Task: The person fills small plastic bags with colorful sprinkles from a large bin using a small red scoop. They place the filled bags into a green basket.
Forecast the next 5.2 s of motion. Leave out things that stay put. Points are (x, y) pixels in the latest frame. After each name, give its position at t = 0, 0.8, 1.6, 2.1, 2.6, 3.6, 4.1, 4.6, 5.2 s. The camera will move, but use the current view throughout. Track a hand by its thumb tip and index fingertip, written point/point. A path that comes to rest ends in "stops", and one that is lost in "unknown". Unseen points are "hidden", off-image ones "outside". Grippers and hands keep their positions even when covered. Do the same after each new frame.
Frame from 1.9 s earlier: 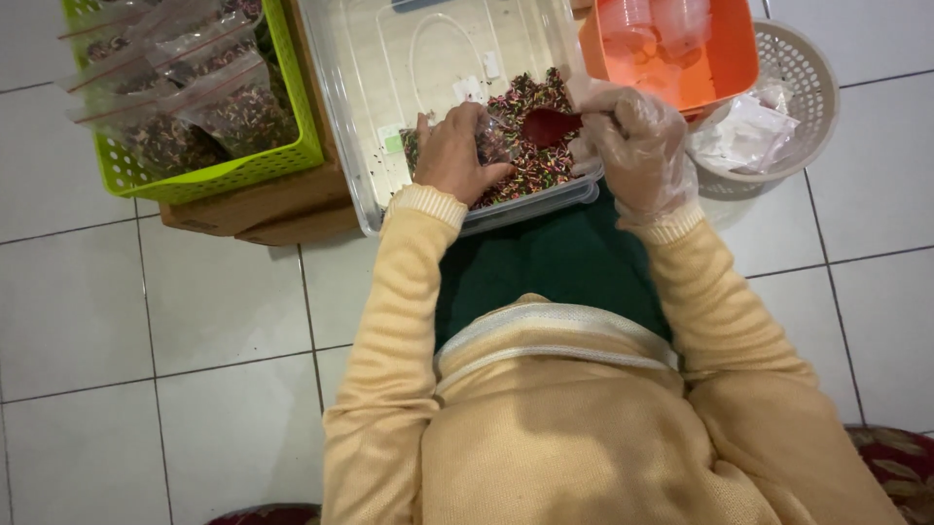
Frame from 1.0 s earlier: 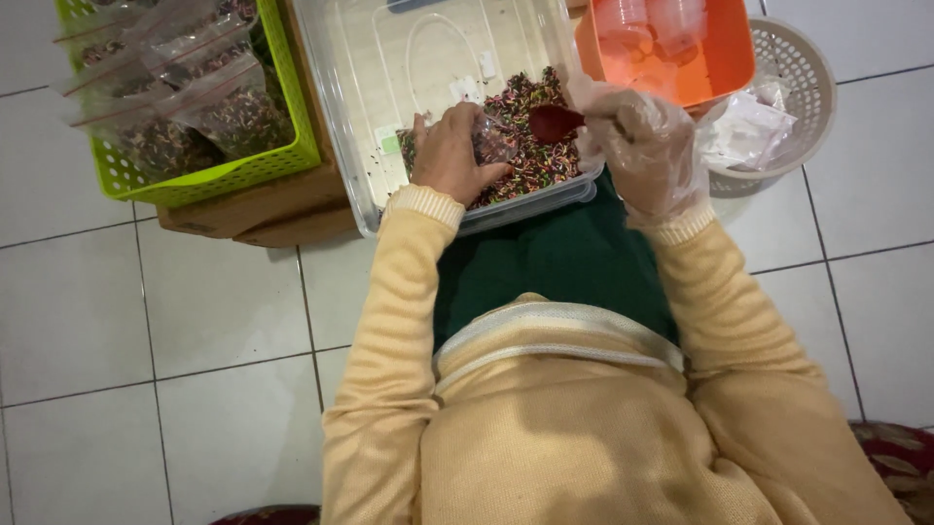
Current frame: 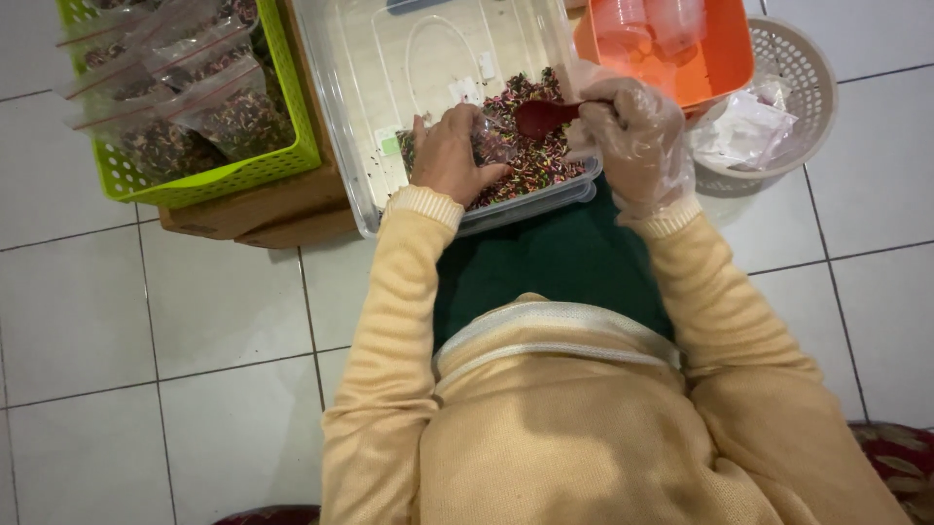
small red scoop: (549, 117) (545, 102) (558, 107) (563, 107) (558, 101) (538, 97) (513, 46) (512, 53) (528, 70)
small clear zip bag of sprinkles: (463, 143) (460, 141) (439, 123) (445, 120) (464, 121) (501, 112) (433, 114) (414, 105) (446, 102)
left hand: (510, 172)/(480, 126) (502, 145)/(482, 133) (412, 111)/(407, 110) (403, 91)/(404, 93) (456, 110)/(454, 107) (508, 100)/(493, 86) (398, 84)/(396, 98) (375, 76)/(372, 77) (424, 77)/(421, 75)
right hand: (594, 96)/(592, 106) (611, 79)/(600, 102) (597, 96)/(604, 90) (598, 97)/(600, 91) (579, 95)/(580, 84) (566, 100)/(564, 80) (541, 11)/(566, 38) (550, 8)/(565, 21) (558, 29)/(557, 47)

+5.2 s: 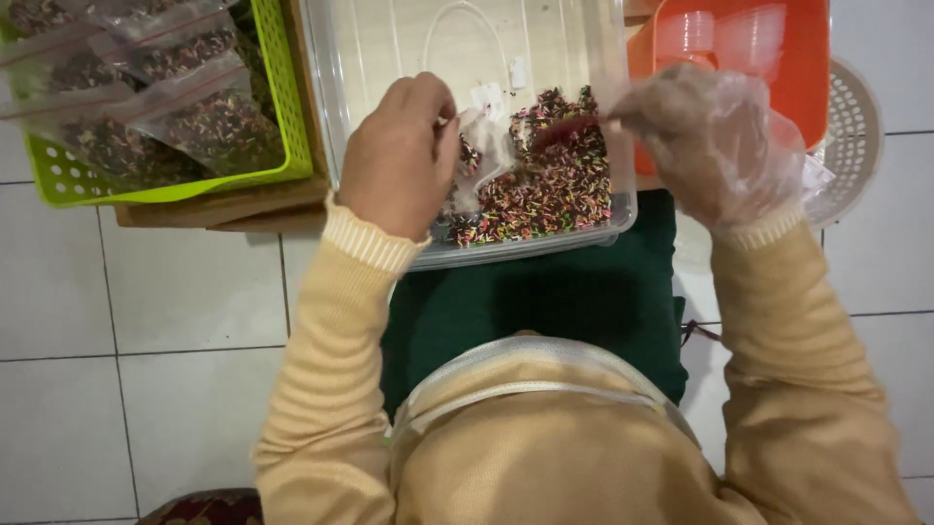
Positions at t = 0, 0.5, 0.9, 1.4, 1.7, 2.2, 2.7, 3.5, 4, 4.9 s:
small red scoop: (571, 128) (573, 142) (566, 149) (557, 160) (569, 153) (582, 172) (546, 178) (602, 171) (577, 170) (511, 164)
small clear zip bag of sprinkles: (470, 157) (496, 158) (477, 160) (461, 165) (464, 161) (463, 166) (463, 164) (468, 162) (457, 161) (447, 162)
left hand: (448, 122)/(445, 124) (497, 142)/(501, 140) (483, 182)/(502, 160) (495, 173)/(497, 179) (486, 173)/(487, 176) (484, 178)/(489, 172) stops
right hand: (616, 91)/(610, 107) (612, 138)/(612, 146) (602, 160)/(598, 151) (583, 178)/(581, 158) (606, 165)/(603, 154) (627, 175)/(617, 165) (596, 203)/(596, 187) (667, 170)/(662, 161) (639, 190)/(628, 177) (575, 179)/(568, 174)

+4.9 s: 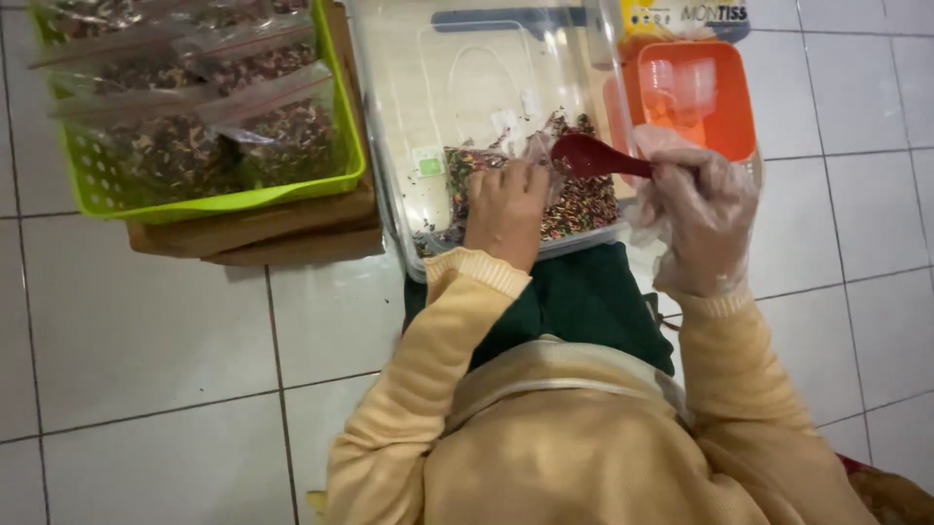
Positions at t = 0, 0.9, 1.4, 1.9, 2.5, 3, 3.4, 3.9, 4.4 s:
small red scoop: (598, 157) (603, 165) (608, 162) (623, 171) (625, 165) (618, 175) (646, 168) (632, 166) (630, 170)
left hand: (532, 187)/(539, 175) (531, 179)/(536, 178) (535, 191)/(539, 180) (530, 200)/(535, 181) (524, 203)/(533, 188) stops
right hand: (661, 163)/(653, 161) (658, 166)/(652, 162) (656, 173)/(660, 160) (668, 171)/(663, 166) (667, 174)/(672, 174) (655, 181)/(655, 178) (689, 168)/(689, 181) (666, 175)/(668, 171) (690, 171)/(681, 169)

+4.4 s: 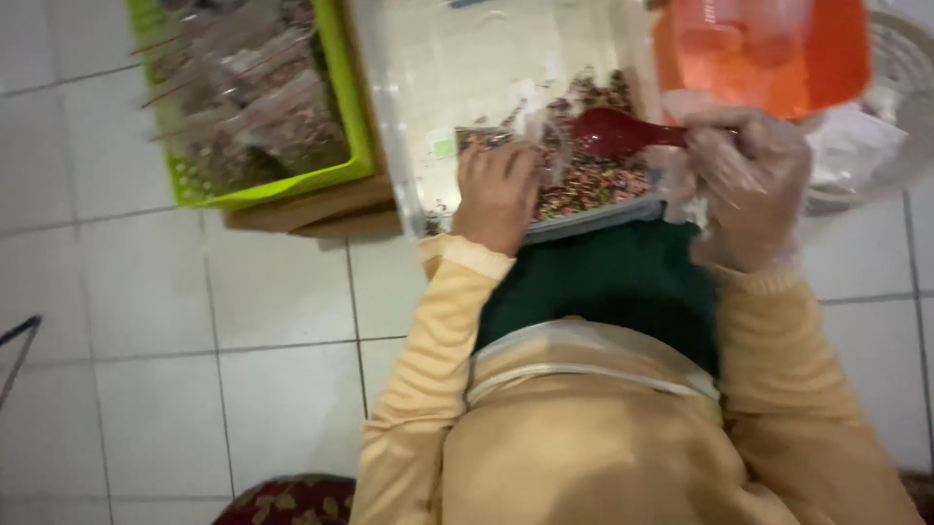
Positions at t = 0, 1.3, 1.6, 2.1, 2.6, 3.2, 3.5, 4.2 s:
small red scoop: (625, 133) (584, 137) (618, 123) (629, 138) (624, 123) (630, 138) (604, 132) (634, 138)
right hand: (700, 127)/(688, 126) (636, 125)/(646, 148) (686, 133)/(671, 124) (697, 123)/(684, 131) (689, 126)/(675, 136) (701, 130)/(692, 147) (670, 144)/(663, 142) (706, 123)/(693, 132)

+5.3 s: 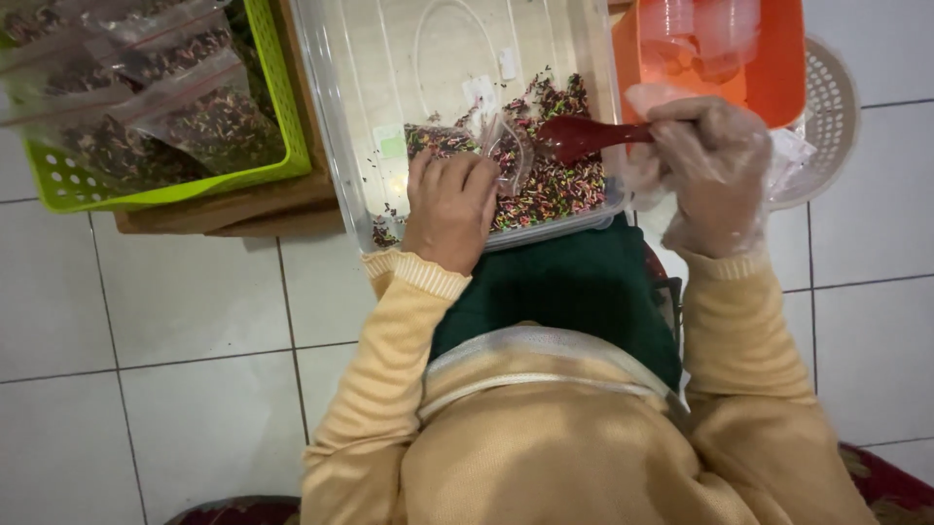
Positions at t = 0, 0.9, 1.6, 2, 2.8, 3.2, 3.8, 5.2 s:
small red scoop: (587, 137) (554, 138) (567, 107) (573, 135) (561, 82) (579, 131) (570, 118) (564, 114)
right hand: (669, 111)/(658, 139) (580, 122)/(576, 117) (623, 89)/(607, 106) (637, 108)/(624, 121) (599, 88)/(598, 89) (626, 111)/(626, 129) (641, 116)/(623, 119) (645, 110)/(630, 124)

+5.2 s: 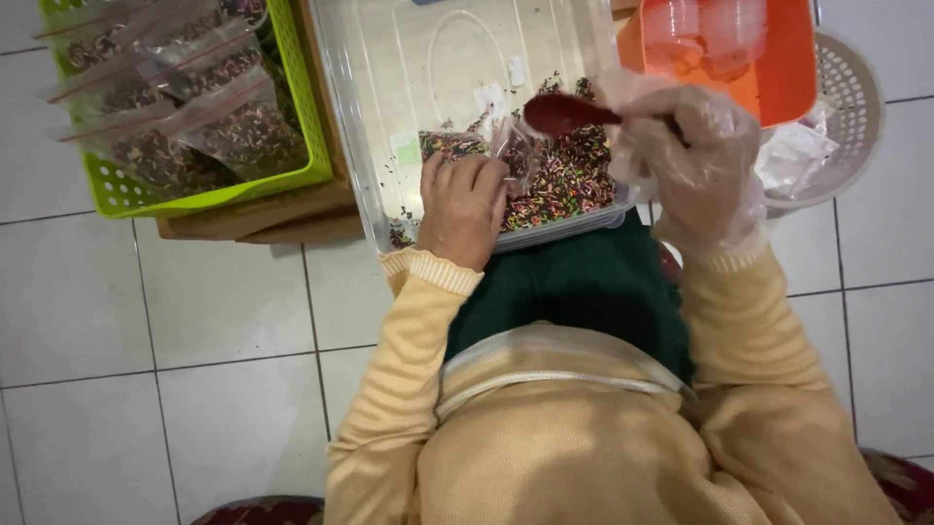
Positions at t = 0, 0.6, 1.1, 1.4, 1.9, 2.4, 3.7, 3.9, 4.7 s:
small red scoop: (569, 114) (566, 130) (553, 137) (574, 125) (588, 146) (595, 129) (599, 170) (590, 174) (588, 166)
right hand: (647, 107)/(633, 121) (616, 108)/(603, 119) (633, 118)/(612, 136) (640, 114)/(623, 127) (657, 119)/(646, 128) (669, 131)/(646, 145) (652, 162)/(636, 175) (648, 156)/(632, 167) (644, 155)/(624, 166)

